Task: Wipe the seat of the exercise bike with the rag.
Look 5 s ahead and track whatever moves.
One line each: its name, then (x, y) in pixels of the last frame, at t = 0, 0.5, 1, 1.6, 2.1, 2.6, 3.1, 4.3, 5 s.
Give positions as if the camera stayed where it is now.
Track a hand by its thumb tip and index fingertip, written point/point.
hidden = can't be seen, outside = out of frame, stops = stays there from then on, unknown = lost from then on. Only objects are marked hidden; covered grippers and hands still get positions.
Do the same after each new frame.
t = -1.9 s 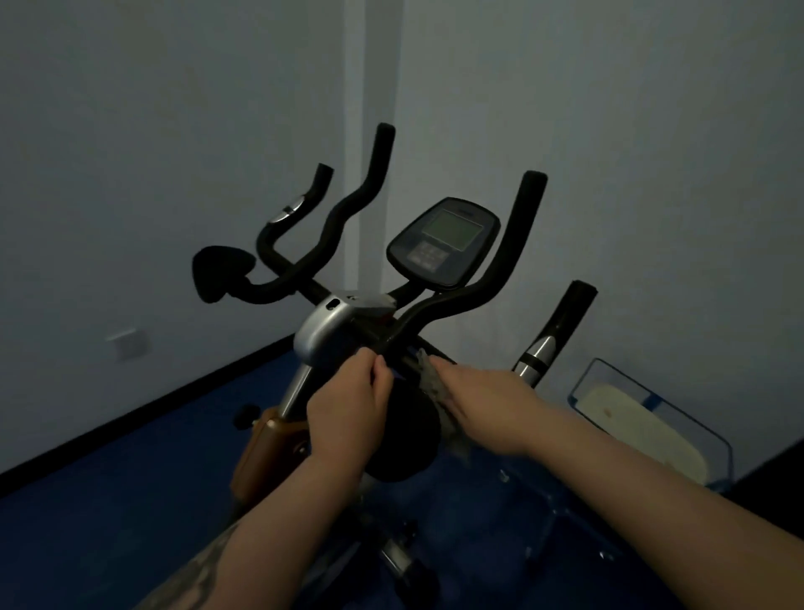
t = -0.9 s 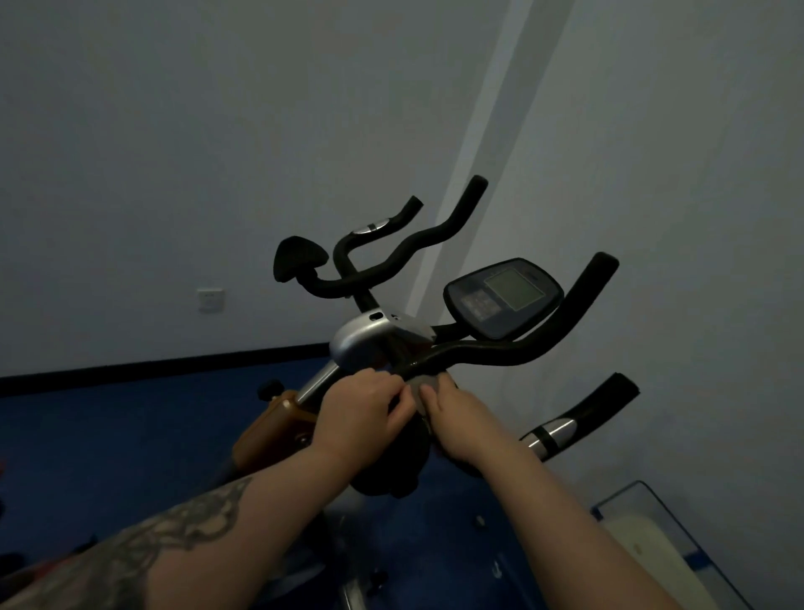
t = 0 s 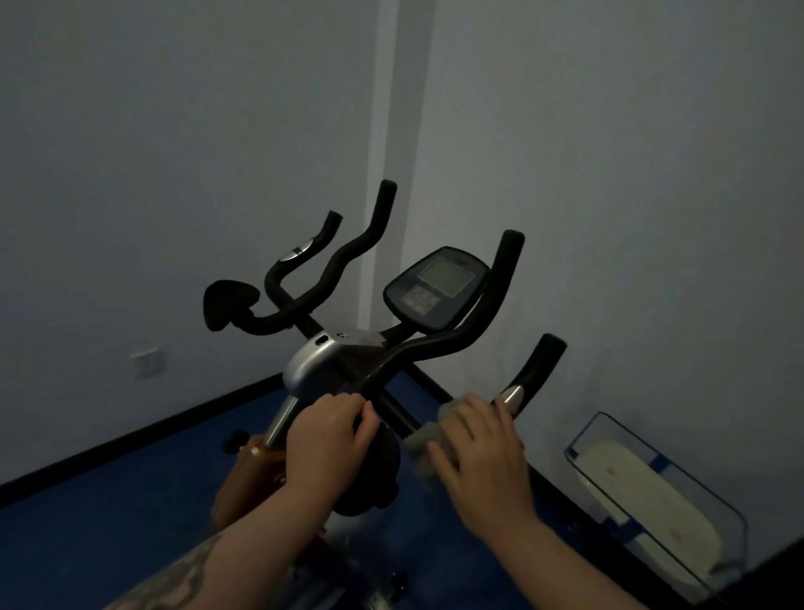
gray cleaning rag: (436, 435) (467, 410) (510, 381) (529, 369) (512, 388) (529, 370) (533, 340) (485, 414) (500, 404)
left hand: (369, 406)/(364, 429) (402, 424)/(387, 451) (400, 412)/(384, 449) (408, 403)/(383, 431) (399, 409)/(378, 446) (400, 414)/(379, 449) (401, 408)/(379, 445) stops
right hand: (437, 441)/(444, 420) (458, 419)/(489, 381) (514, 379)/(563, 375) (520, 361)/(545, 371) (517, 371)/(534, 383) (525, 350)/(556, 356) (541, 320)/(545, 318) (477, 402)/(494, 394) (487, 392)/(497, 383)

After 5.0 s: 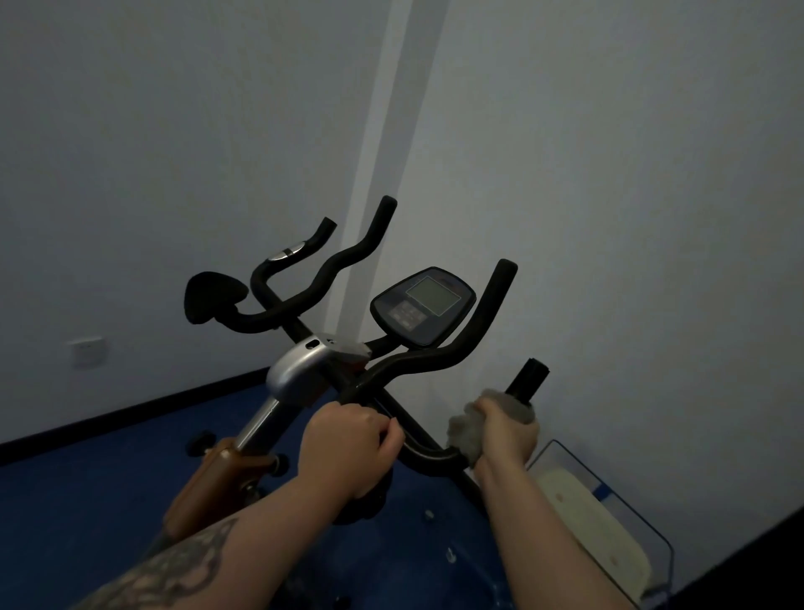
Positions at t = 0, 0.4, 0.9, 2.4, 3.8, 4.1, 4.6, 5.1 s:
gray cleaning rag: (482, 423) (520, 395) (464, 429) (390, 424) (383, 416) (404, 444) (464, 432) (433, 443)
left hand: (395, 416)/(369, 453) (396, 416)/(371, 451) (395, 417)/(370, 454) (359, 402)/(352, 424) (360, 404)/(354, 430) (381, 413)/(368, 429) (377, 414)/(367, 442) (377, 412)/(369, 441)
right hand: (471, 410)/(479, 402) (502, 379)/(536, 351) (449, 423)/(459, 413) (372, 418)/(377, 428) (368, 421)/(371, 404) (390, 450)/(401, 433) (445, 436)/(459, 427) (414, 445)/(438, 435)

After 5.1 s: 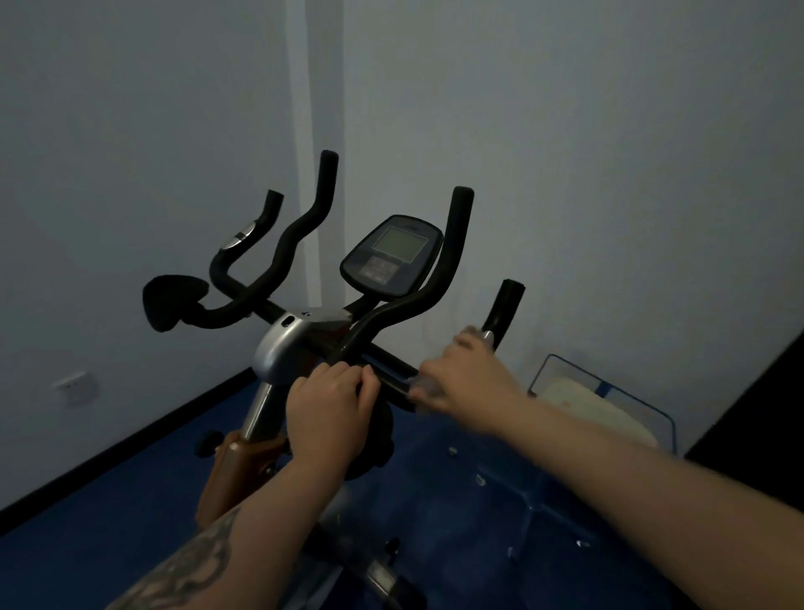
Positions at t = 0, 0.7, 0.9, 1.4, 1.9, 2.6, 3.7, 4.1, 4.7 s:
gray cleaning rag: (428, 384) (483, 329) (488, 303) (499, 277) (517, 305) (451, 363) (393, 379) stops
left hand: (365, 369)/(364, 398) (365, 369)/(361, 401) (364, 371)/(363, 400) (366, 375)/(365, 400) (365, 374)/(364, 400) (364, 370)/(363, 399) (346, 368)/(348, 390) stops
right hand: (410, 390)/(432, 376) (475, 325)/(475, 315) (485, 304)/(482, 289) (503, 272)/(510, 259) (497, 303)/(520, 300) (429, 364)/(435, 350) (389, 392)/(399, 384) (379, 385)/(389, 373) (376, 391)/(382, 381)

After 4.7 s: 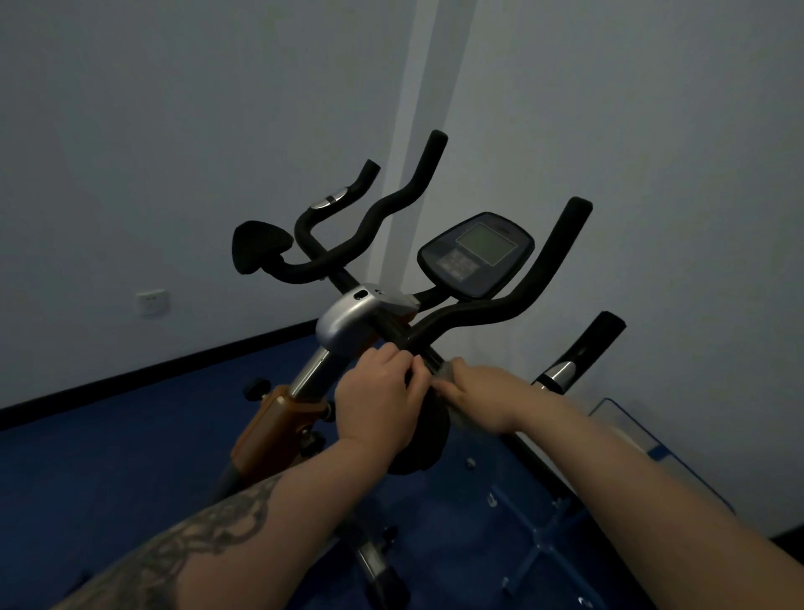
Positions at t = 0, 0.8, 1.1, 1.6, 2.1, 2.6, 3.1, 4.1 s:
gray cleaning rag: (448, 380) (488, 386) (504, 389) (552, 351) (519, 372) (617, 308) (577, 374) (461, 393)
left hand: (416, 357)/(410, 382) (420, 363)/(412, 384) (457, 381)/(432, 403) (455, 381)/(424, 411) (457, 380)/(425, 410) (447, 384)/(425, 412) (454, 380)/(425, 408) (439, 367)/(420, 399)
right hand: (432, 389)/(438, 380) (450, 381)/(454, 372) (519, 399)/(515, 368) (550, 366)/(559, 335) (526, 384)/(528, 358) (607, 318)/(619, 308) (561, 371)/(592, 363) (461, 403)/(467, 386)

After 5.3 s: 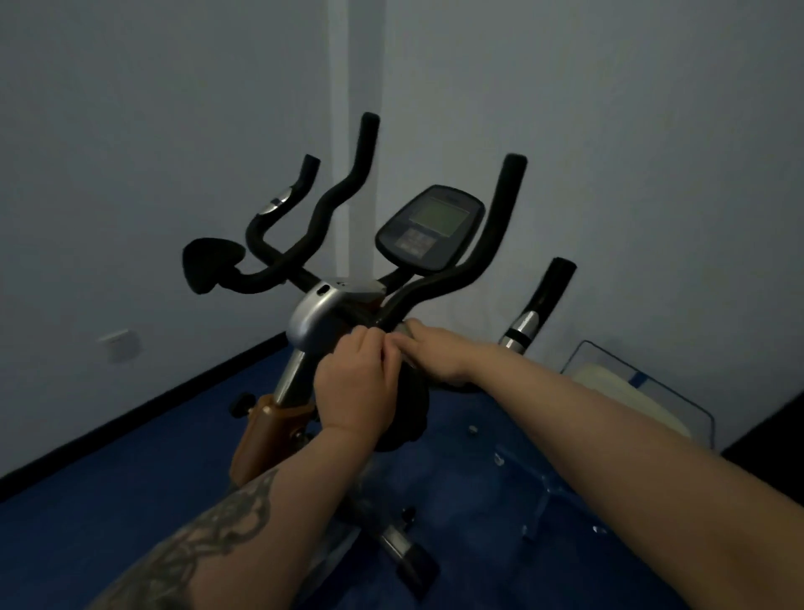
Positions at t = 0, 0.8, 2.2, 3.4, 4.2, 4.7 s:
gray cleaning rag: (404, 331) (516, 310) (567, 264) (527, 286) (445, 369) (432, 362)
left hand: (386, 340)/(383, 356) (413, 369)/(407, 376) (412, 373)/(406, 381) (423, 360)/(404, 383) (400, 336)/(389, 370) (398, 337)/(389, 370)
right hand: (384, 335)/(394, 326) (515, 319)/(509, 307) (556, 265)/(595, 244) (517, 302)/(533, 269) (443, 367)/(434, 345) (429, 361)/(434, 357)

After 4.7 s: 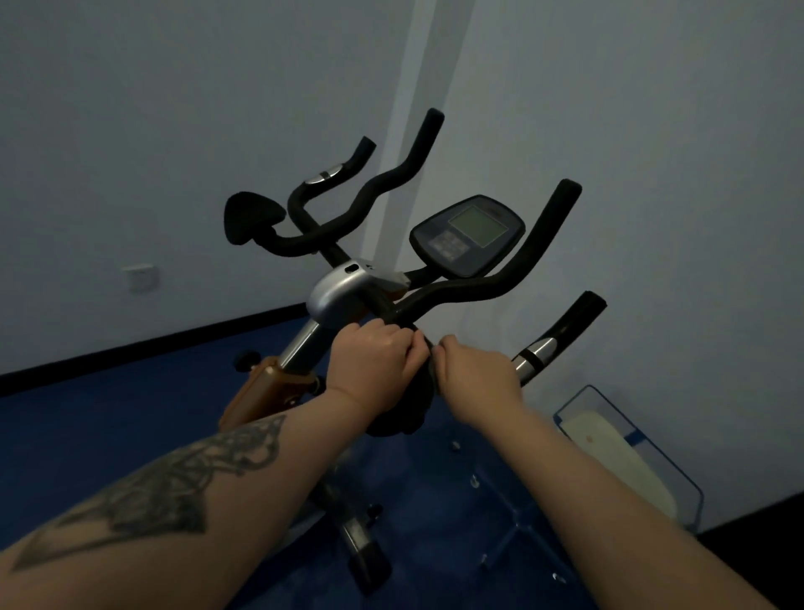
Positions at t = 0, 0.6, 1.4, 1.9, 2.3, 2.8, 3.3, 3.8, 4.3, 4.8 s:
gray cleaning rag: (441, 364) (428, 354) (450, 283) (443, 308) (435, 317) (442, 311) (425, 302) (436, 307) (447, 303) (456, 304)
left hand: (416, 330)/(399, 361) (377, 326)/(377, 356) (363, 323)/(371, 356) (341, 323)/(354, 365) (333, 331)/(345, 362) (342, 345)/(340, 335) (381, 300)/(381, 336) (380, 303)/(376, 340) (371, 303)/(369, 342) (367, 306)/(368, 344)
right hand: (438, 362)/(444, 359) (431, 363)/(429, 343) (398, 318)/(376, 294) (421, 292)/(416, 288) (411, 303)/(397, 291) (422, 295)/(404, 269) (428, 317)/(412, 277) (424, 314)/(390, 300) (420, 319)/(401, 296) (416, 284)/(427, 300)

